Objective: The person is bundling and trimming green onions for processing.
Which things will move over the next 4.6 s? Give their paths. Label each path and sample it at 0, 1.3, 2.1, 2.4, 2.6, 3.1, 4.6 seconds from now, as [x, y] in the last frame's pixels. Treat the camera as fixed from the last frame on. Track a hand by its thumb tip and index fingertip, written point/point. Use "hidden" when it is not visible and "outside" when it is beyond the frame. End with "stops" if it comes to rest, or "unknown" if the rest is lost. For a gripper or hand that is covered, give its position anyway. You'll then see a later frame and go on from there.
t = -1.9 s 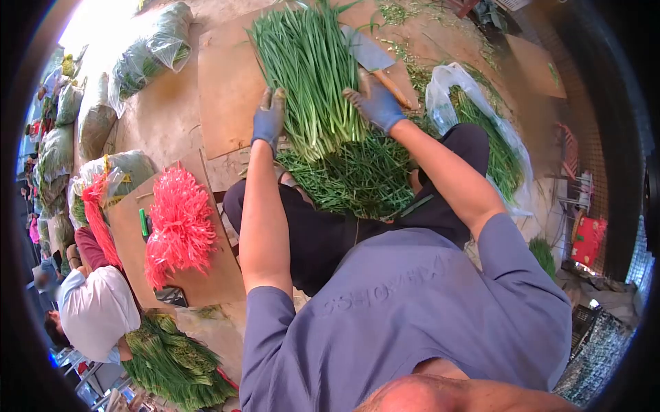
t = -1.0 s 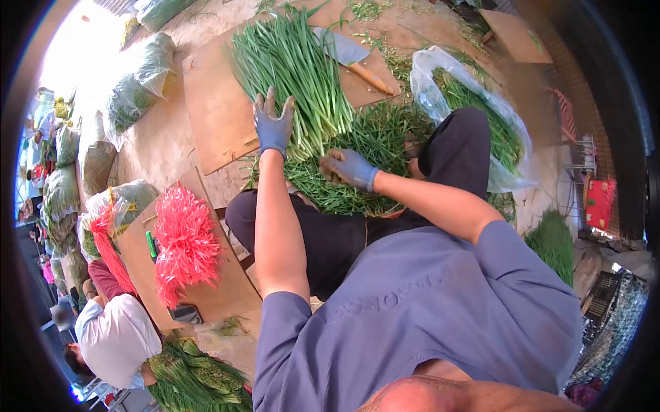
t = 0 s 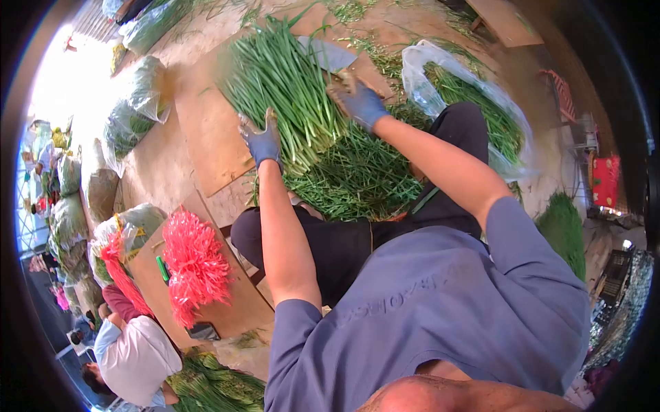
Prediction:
left hand: [272, 112]/[241, 113] [371, 147]/[367, 142] [365, 166]/[361, 163] [370, 169]/[367, 166] [371, 169]/[368, 166] [373, 169]/[369, 166] [447, 96]/[446, 96]
right hand: [326, 92]/[340, 84] [455, 84]/[461, 81] [471, 88]/[467, 74] [455, 81]/[461, 70] [463, 80]/[469, 73] [456, 81]/[456, 80] [441, 88]/[435, 87]

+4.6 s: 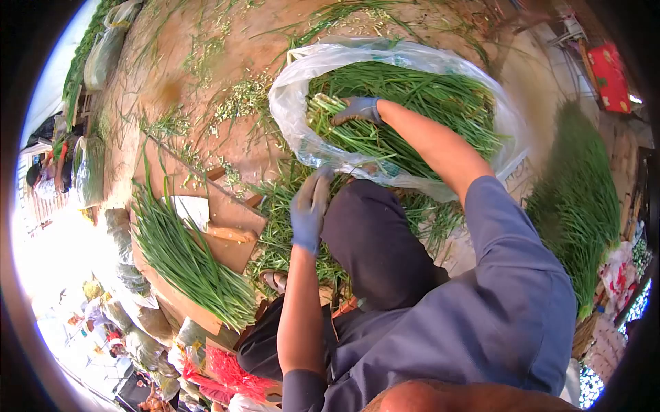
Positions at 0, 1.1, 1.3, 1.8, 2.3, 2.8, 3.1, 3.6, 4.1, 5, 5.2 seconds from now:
bunch of green onions: [376, 139] [364, 158] [367, 161] [367, 158] [477, 157] outside outside outside [276, 373] [302, 268] [296, 314]
left hand: [321, 180]/[325, 170] [312, 148]/[325, 139] [314, 146]/[326, 137] [308, 122]/[326, 109] [244, 259]/[243, 220] outside/[392, 405] outside/[255, 411] outside/[302, 395] [255, 353]/[251, 323] [291, 349]/[290, 340] [323, 357]/[294, 361]
right hand: [332, 121]/[331, 109] [341, 96]/[348, 73] [341, 128]/[353, 116] [326, 155]/[319, 112] [556, 118]/[555, 98] outside [350, 404]/outside outside outside/[211, 398] [291, 267]/[292, 254] [290, 318]/[284, 300]

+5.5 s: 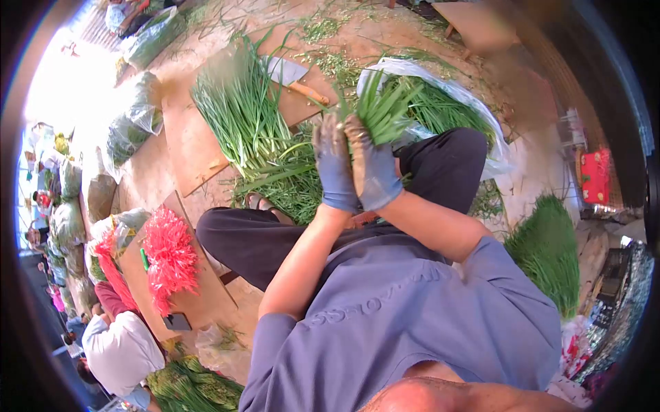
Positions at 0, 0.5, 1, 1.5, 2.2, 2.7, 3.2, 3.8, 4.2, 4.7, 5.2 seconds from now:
bunch of green onions: [345, 134] [292, 120] [294, 120] [280, 124] [190, 120] [167, 130] [179, 162] [199, 185] [209, 190] [200, 181] [198, 175]
left hand: [352, 146]/[339, 119] [302, 99]/[304, 103] [225, 63]/[261, 69] outside/[218, 10] [89, 77]/[87, 98] [63, 92]/[73, 99] [71, 167]/[81, 161] [86, 203]/[102, 191] [131, 183]/[158, 168] [103, 192]/[115, 195] [85, 170]/[95, 164]
right hand: [353, 123]/[349, 116] [429, 120]/[427, 55] [355, 68]/[338, 64] [351, 174]/[307, 3] [361, 180]/[353, 160] [270, 153]/[274, 113] [341, 138]/[326, 138] [301, 121]/[290, 125] [255, 165]/[256, 163] [435, 116]/[428, 111] [337, 135]/[334, 95]

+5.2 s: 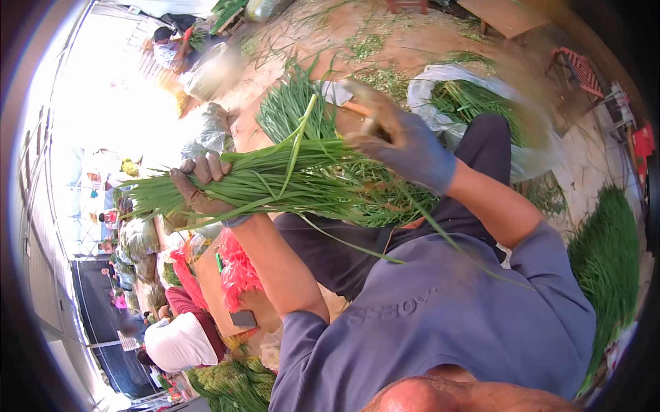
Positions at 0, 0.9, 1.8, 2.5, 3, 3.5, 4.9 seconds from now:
left hand: [173, 177]/[183, 172] [159, 192]/[172, 196] [159, 186]/[174, 190] [169, 171]/[180, 172] [169, 170]/[181, 177] [168, 171]/[181, 177] [164, 205]/[181, 203]
right hand: [355, 141]/[353, 111] [389, 179]/[401, 160] [392, 131]/[394, 144] [330, 190]/[316, 171] [333, 192]/[321, 175] [323, 169]/[324, 163] [337, 182]/[329, 189]

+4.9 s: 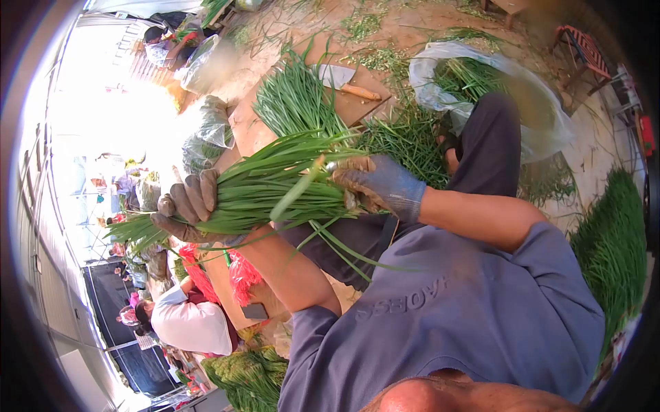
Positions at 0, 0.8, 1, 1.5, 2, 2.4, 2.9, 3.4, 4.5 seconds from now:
bunch of green onions: [253, 191] [257, 189] [267, 179] [252, 167] [251, 157] [234, 132] [240, 118] [248, 115] [247, 136]
left hand: [156, 219]/[171, 216] [169, 198]/[184, 191] [166, 186]/[175, 182] [162, 174]/[169, 166] [159, 159]/[169, 153] [147, 116]/[152, 121] [148, 106]/[160, 99] [175, 111]/[171, 109] [203, 125]/[196, 127]
right hand: [336, 176]/[328, 183] [332, 164]/[327, 161] [411, 106]/[397, 112] [399, 153]/[390, 158] [378, 168]/[371, 159] [366, 210]/[359, 196] [334, 133]/[335, 144] [346, 199]/[350, 153] [316, 147]/[311, 140]

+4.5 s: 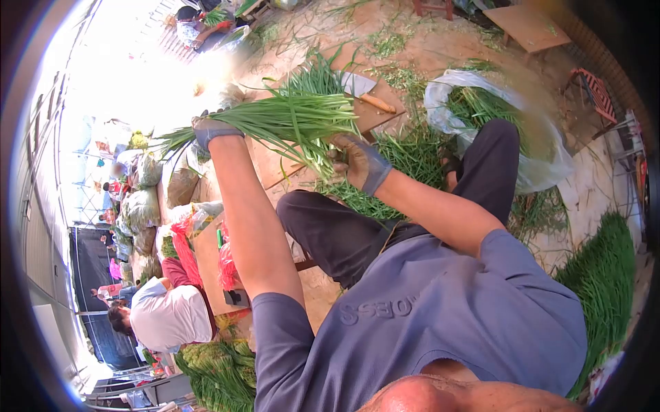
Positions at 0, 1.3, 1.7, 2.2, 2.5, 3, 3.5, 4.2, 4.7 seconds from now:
bunch of green onions: [270, 119] [261, 126] [264, 127] [273, 131] [269, 134] [284, 148] [258, 189] [254, 170] [257, 164]
left hand: [232, 100]/[225, 101] [189, 119]/[199, 107] [189, 134]/[200, 119] [196, 138]/[207, 125] [194, 145]/[204, 136] [200, 132]/[211, 128] [182, 182]/[188, 178] [184, 181]/[191, 170] [177, 176]/[188, 174]
right hand: [333, 139]/[330, 133] [431, 118]/[426, 123] [347, 156]/[356, 132] [356, 130]/[352, 127] [413, 138]/[415, 134] [438, 82]/[431, 74] [366, 63]/[363, 54] [346, 182]/[338, 170] [328, 183]/[330, 170]

